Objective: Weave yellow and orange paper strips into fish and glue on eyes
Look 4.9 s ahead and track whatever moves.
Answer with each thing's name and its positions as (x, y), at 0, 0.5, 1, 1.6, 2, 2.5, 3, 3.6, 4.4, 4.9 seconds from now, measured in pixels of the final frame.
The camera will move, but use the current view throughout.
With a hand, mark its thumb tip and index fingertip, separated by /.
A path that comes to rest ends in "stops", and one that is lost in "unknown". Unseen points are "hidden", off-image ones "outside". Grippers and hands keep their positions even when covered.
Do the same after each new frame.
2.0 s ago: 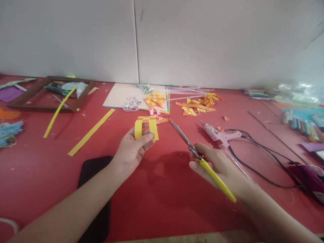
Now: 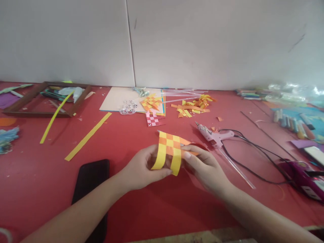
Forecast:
yellow and orange woven paper fish: (170, 145) (170, 151) (163, 143) (158, 141) (157, 143) (153, 139) (149, 133) (134, 127) (136, 129) (154, 138)
scissors with yellow and red handles: (195, 144) (195, 144) (195, 144) (195, 144) (195, 144) (195, 144) (182, 145) (187, 146) (186, 150) (184, 149)
left hand: (173, 170)/(175, 155) (173, 162)/(176, 156) (169, 153)/(171, 151) (166, 151)/(169, 150) (170, 159)/(169, 154) (167, 153)/(165, 151) (161, 148)/(158, 146) (150, 136)/(144, 134) (152, 139)/(146, 136) (166, 160)/(165, 154)
right hand: (181, 154)/(175, 158) (176, 156)/(176, 159) (171, 160)/(172, 162) (170, 162)/(170, 165) (169, 163)/(171, 166) (172, 161)/(172, 163) (200, 161)/(195, 153) (190, 153)/(197, 154) (187, 157)/(201, 158) (189, 155)/(185, 158)

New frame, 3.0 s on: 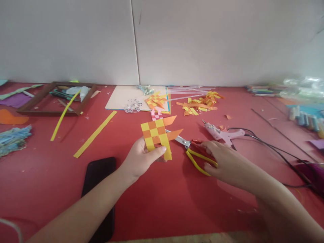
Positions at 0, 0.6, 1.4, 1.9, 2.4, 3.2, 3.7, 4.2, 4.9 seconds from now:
yellow and orange woven paper fish: (154, 132) (140, 126) (142, 129) (159, 138) (177, 147) (167, 137) (166, 138) (145, 127) (143, 126)
scissors with yellow and red handles: (188, 145) (193, 146) (193, 150) (191, 149) (191, 149) (191, 149) (191, 149) (188, 150) (191, 145)
left hand: (168, 148)/(164, 145) (156, 135)/(149, 133) (158, 138)/(152, 136) (172, 160)/(171, 154) (188, 187)/(192, 168) (172, 148)/(173, 147) (175, 157)/(170, 148) (157, 138)/(149, 135) (155, 137)/(148, 132)
right hand: (208, 162)/(202, 153) (197, 153)/(204, 155) (193, 158)/(208, 158) (197, 156)/(192, 158) (183, 158)/(184, 159) (179, 165)/(179, 171) (181, 164)/(182, 169) (206, 161)/(201, 153) (194, 152)/(204, 153)

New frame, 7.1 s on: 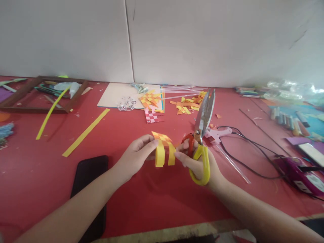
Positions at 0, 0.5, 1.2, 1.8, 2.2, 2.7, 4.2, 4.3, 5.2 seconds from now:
yellow and orange woven paper fish: (164, 142) (168, 139) (139, 91) (139, 104) (142, 104) (145, 104) (148, 105) stops
scissors with yellow and red handles: (199, 139) (197, 141) (193, 150) (183, 155) (184, 156) (184, 155) (184, 155) (184, 155) hidden
left hand: (161, 140)/(159, 147) (162, 150)/(162, 153) (152, 113)/(149, 100) (153, 131)/(149, 116) (157, 135)/(152, 118) (159, 135)/(154, 119) stops
right hand: (174, 153)/(186, 149) (174, 154)/(184, 151) (186, 161)/(183, 159) (176, 167)/(185, 166) (177, 170)/(184, 169) (178, 171)/(183, 169) (178, 167)/(184, 171) (178, 167)/(184, 171) unknown

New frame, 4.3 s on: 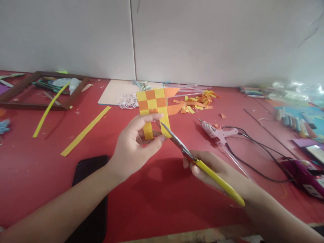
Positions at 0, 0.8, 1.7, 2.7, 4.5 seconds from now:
yellow and orange woven paper fish: (152, 103) (153, 102) (148, 102) (153, 116) (146, 99)
scissors with yellow and red handles: (192, 157) hidden (195, 155) (204, 147) (195, 158)
small yellow paper offcut: hidden hidden (163, 134) (162, 149) (164, 150)
left hand: (163, 136)/(162, 118) (163, 136)/(162, 117) (162, 136)/(157, 116) (160, 143)/(159, 122) (156, 132)/(158, 119)

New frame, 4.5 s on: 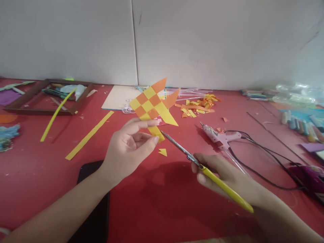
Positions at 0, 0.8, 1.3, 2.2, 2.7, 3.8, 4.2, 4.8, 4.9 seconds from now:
yellow and orange woven paper fish: (147, 105) (158, 111) (159, 111) (159, 111) (159, 112) (143, 106) (150, 114) (155, 120) (153, 119)
scissors with yellow and red handles: (196, 163) (194, 166) (196, 167) (196, 166) (196, 166) (195, 148) (208, 153) stops
small yellow paper offcut: hidden hidden hidden hidden hidden (153, 136) (158, 146) (162, 150) hidden
left hand: (157, 137)/(158, 124) (164, 149)/(168, 131) (163, 149)/(168, 132) (165, 150)/(168, 132) (164, 149)/(168, 132) (155, 139)/(152, 120) (160, 148)/(159, 129) (164, 153)/(162, 134) (164, 150)/(160, 131)
right hand: (192, 173)/(200, 175) (189, 180)/(199, 180) (189, 180)/(199, 180) (190, 181)/(202, 181) (191, 181)/(206, 182) (195, 157)/(208, 160) (185, 152)/(183, 148) (161, 146)/(163, 148) (164, 145)/(163, 146)

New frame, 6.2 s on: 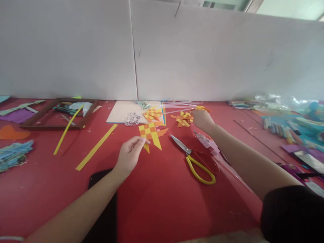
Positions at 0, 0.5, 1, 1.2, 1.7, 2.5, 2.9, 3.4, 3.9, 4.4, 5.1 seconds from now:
yellow and orange woven paper fish: (148, 132) (169, 150) (165, 172) stops
clear flower-shaped box of googly eyes: (132, 119) (132, 119) (132, 119) (132, 119) (131, 119) (144, 149) (156, 151) (153, 148) (155, 151) (157, 158) (156, 154)
left hand: (145, 137)/(149, 144) (136, 163)/(139, 147) (116, 175)/(114, 163) (118, 173)/(115, 163) (118, 173)/(118, 165) (127, 168)/(129, 150) (153, 151)/(156, 148) (153, 152)/(150, 148) (158, 156)/(155, 150) (160, 158)/(157, 149) (155, 152)/(152, 144)
right hand: (185, 115)/(187, 111) (169, 150)/(170, 150) (169, 160)/(166, 153) (164, 153)/(162, 146) (137, 126)/(136, 122) (165, 152)/(157, 157) (171, 163)/(166, 160) (175, 152)/(171, 150) (167, 145)/(167, 148) (162, 149)/(171, 156) (173, 138)/(172, 141)

